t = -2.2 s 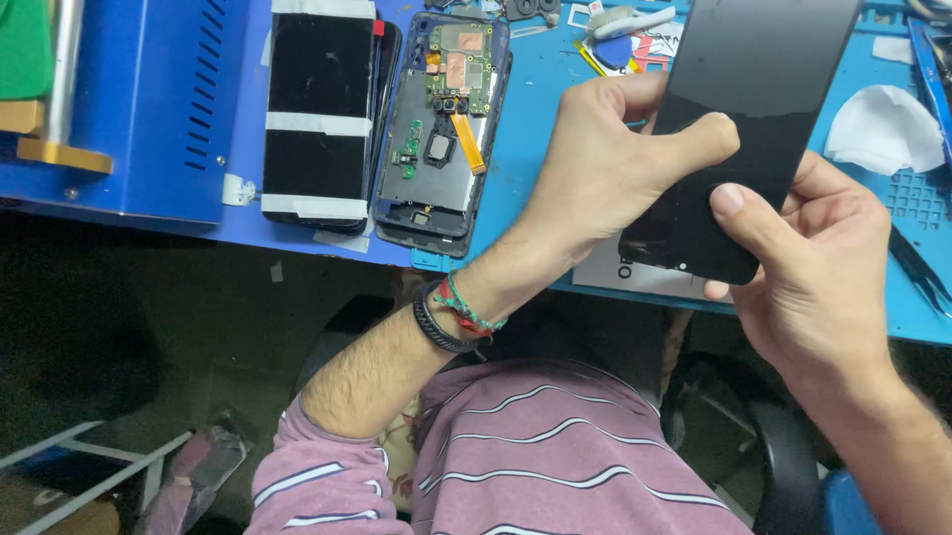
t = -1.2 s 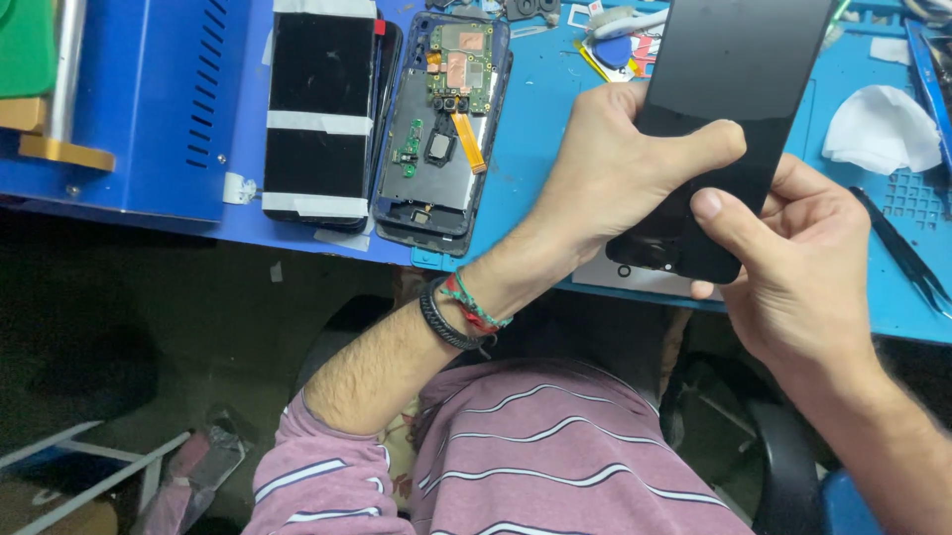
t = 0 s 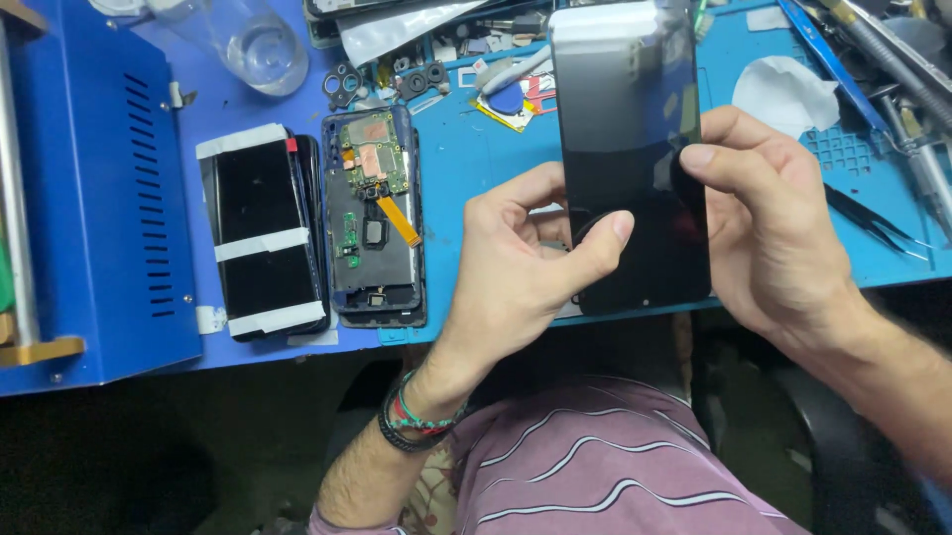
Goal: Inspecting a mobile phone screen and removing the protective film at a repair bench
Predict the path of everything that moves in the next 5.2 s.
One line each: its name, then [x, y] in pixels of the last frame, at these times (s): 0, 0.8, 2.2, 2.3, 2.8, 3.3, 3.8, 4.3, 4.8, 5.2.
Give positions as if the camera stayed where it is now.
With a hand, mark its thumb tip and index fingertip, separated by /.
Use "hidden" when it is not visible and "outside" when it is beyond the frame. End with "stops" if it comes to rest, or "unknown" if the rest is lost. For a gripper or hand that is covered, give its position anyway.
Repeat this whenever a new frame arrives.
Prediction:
left hand: [626, 220]/[630, 183] [647, 218]/[646, 179] [640, 218]/[640, 188] stops
right hand: [685, 158]/[685, 153] [698, 149]/[690, 151] [704, 140]/[706, 147] [704, 137]/[706, 144] [707, 129]/[709, 130] [703, 136]/[706, 142] [705, 135]/[710, 139] [705, 133]/[704, 142] [704, 134]/[694, 137] [701, 137]/[686, 135]

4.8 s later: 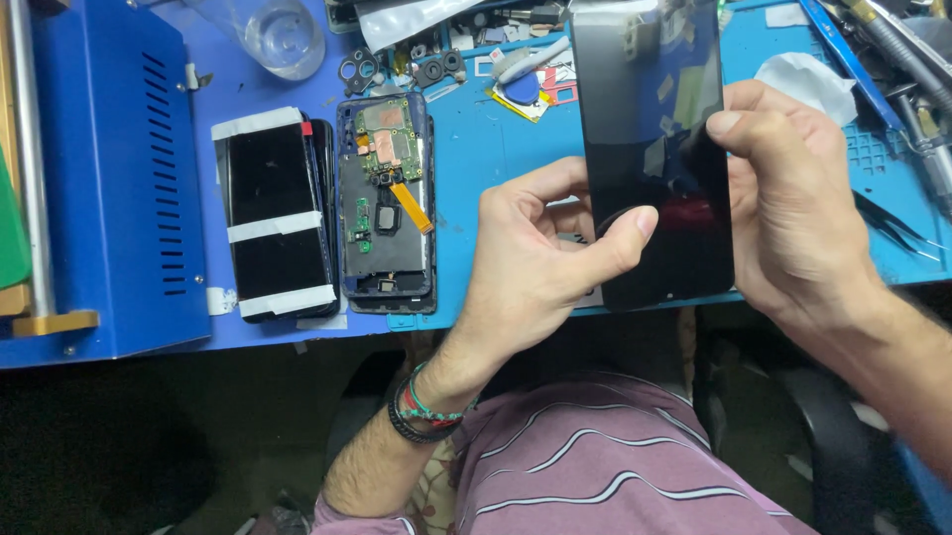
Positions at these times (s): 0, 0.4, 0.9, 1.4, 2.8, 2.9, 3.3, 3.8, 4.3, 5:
left hand: [651, 213]/[654, 182] [649, 212]/[650, 179] [649, 212]/[649, 179] [648, 210]/[648, 178] [652, 212]/[652, 184] [651, 215]/[654, 184] [651, 215]/[653, 191] [653, 216]/[657, 194] [652, 217]/[652, 205] [655, 224]/[642, 227]
right hand: [713, 123]/[703, 126] [710, 126]/[695, 124] [707, 129]/[691, 124] [700, 133]/[691, 131] [683, 150]/[660, 143] [681, 149]/[658, 143] [675, 151]/[652, 149] [675, 152]/[662, 150] [671, 153]/[671, 165] [660, 160]/[658, 186]

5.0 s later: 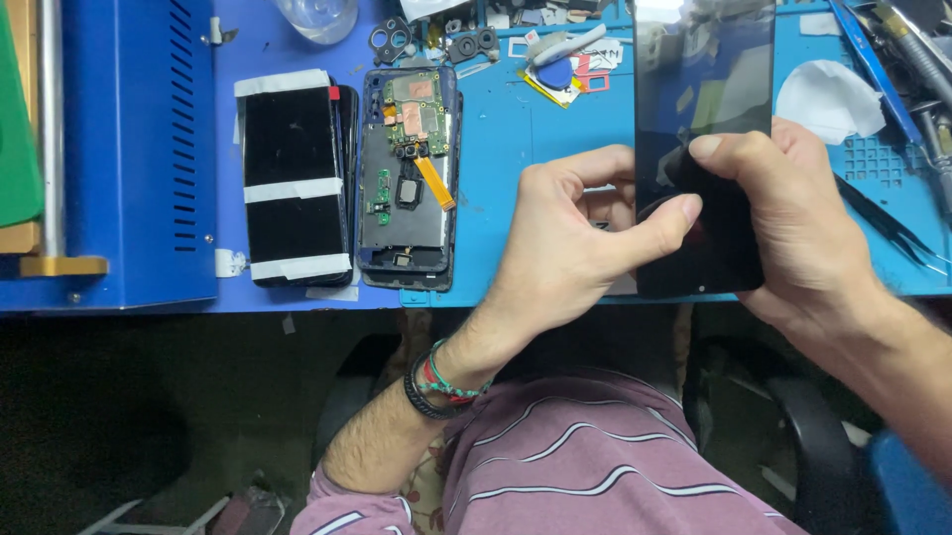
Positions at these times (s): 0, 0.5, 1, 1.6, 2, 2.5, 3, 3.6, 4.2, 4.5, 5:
black phone screen panel: [704, 135] [704, 140] [705, 143] [704, 139] [689, 123] [711, 121] [705, 119] [694, 119] stops
left hand: [695, 207]/[679, 211] [692, 212]/[683, 201] [693, 216]/[677, 216] [691, 209]/[678, 207] [677, 182]/[678, 164] [622, 124]/[632, 123] [629, 115]/[629, 128] [617, 119]/[618, 124] [612, 124]/[613, 127] [613, 123]/[612, 128] [614, 115]/[619, 120]
right hand: [698, 148]/[693, 175] [692, 150]/[672, 149] [687, 150]/[678, 145] [680, 155]/[668, 147] [707, 193]/[700, 166] [719, 191]/[712, 163] [706, 197]/[703, 160] [694, 196]/[693, 158] stops

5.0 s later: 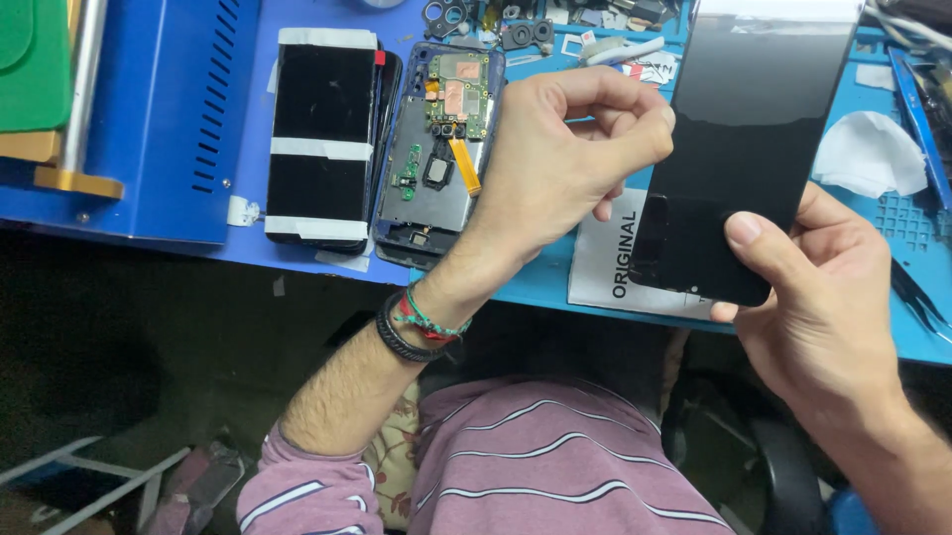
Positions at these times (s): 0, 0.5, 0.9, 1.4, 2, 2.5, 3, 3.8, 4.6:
left hand: [667, 125]/[671, 132] [672, 126]/[665, 139] [666, 117]/[651, 143] [663, 108]/[647, 145] [673, 121]/[658, 138] [673, 124]/[648, 147] [678, 129]/[634, 156] [689, 132]/[622, 161] [703, 132]/[653, 167]

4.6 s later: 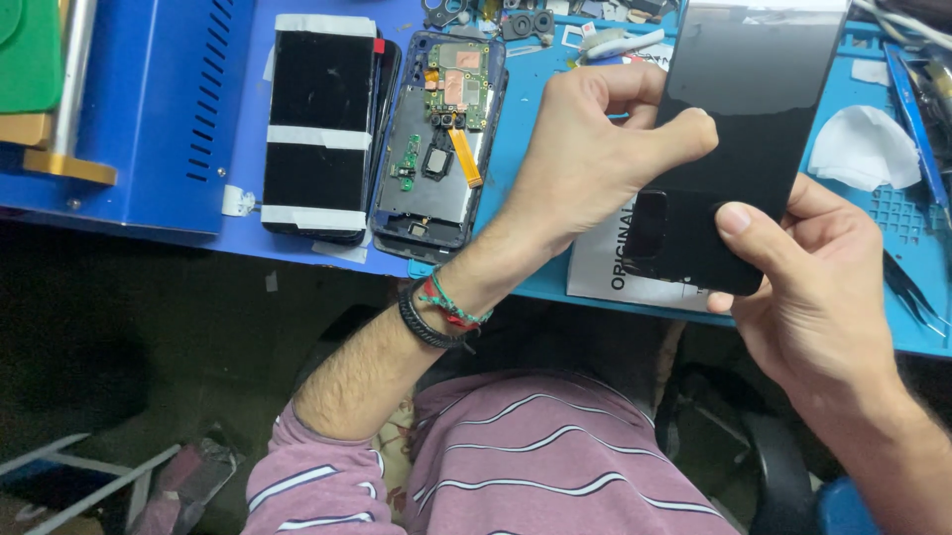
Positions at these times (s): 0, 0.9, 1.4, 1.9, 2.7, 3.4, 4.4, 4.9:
black phone screen panel: [733, 129] [725, 132] [723, 129] [760, 110] [788, 151] stops
left hand: [706, 120]/[656, 155] [722, 130]/[707, 148] [718, 133]/[711, 145] [735, 169]/[726, 171] [769, 215]/[765, 204] [774, 216]/[748, 222] [769, 218]/[749, 222] [766, 213]/[749, 217]
right hand: [721, 214]/[723, 175] [708, 218]/[703, 175] [707, 214]/[708, 174] [754, 190]/[745, 167] [797, 164]/[761, 143] [781, 158]/[798, 184] [797, 156]/[787, 156] [798, 151]/[786, 160]

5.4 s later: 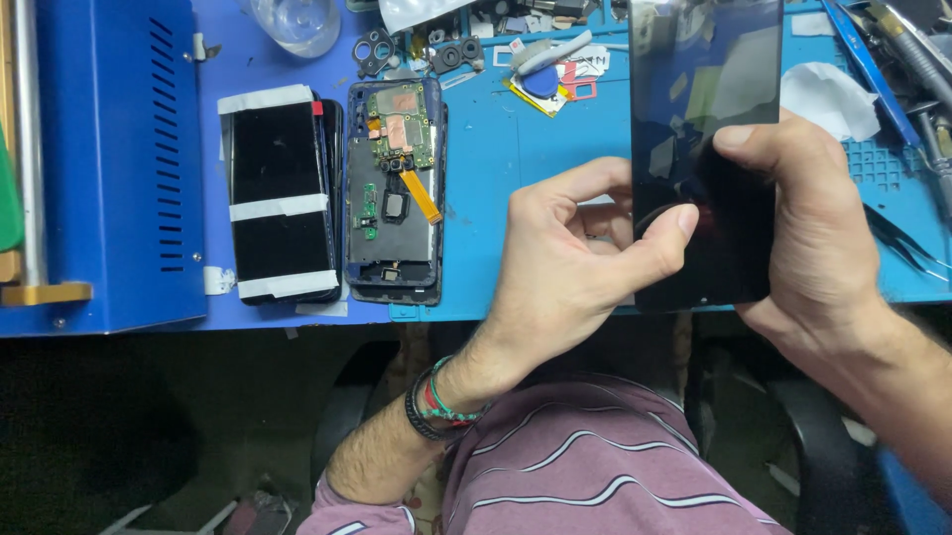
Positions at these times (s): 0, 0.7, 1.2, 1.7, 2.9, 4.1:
left hand: [692, 216]/[680, 219] [693, 214]/[683, 213] [689, 215]/[668, 230] [689, 219]/[656, 239] stops
right hand: [733, 133]/[726, 147] [748, 132]/[728, 128] [760, 126]/[773, 151] [769, 119]/[779, 150] [778, 109]/[772, 127] [763, 109]/[746, 126]

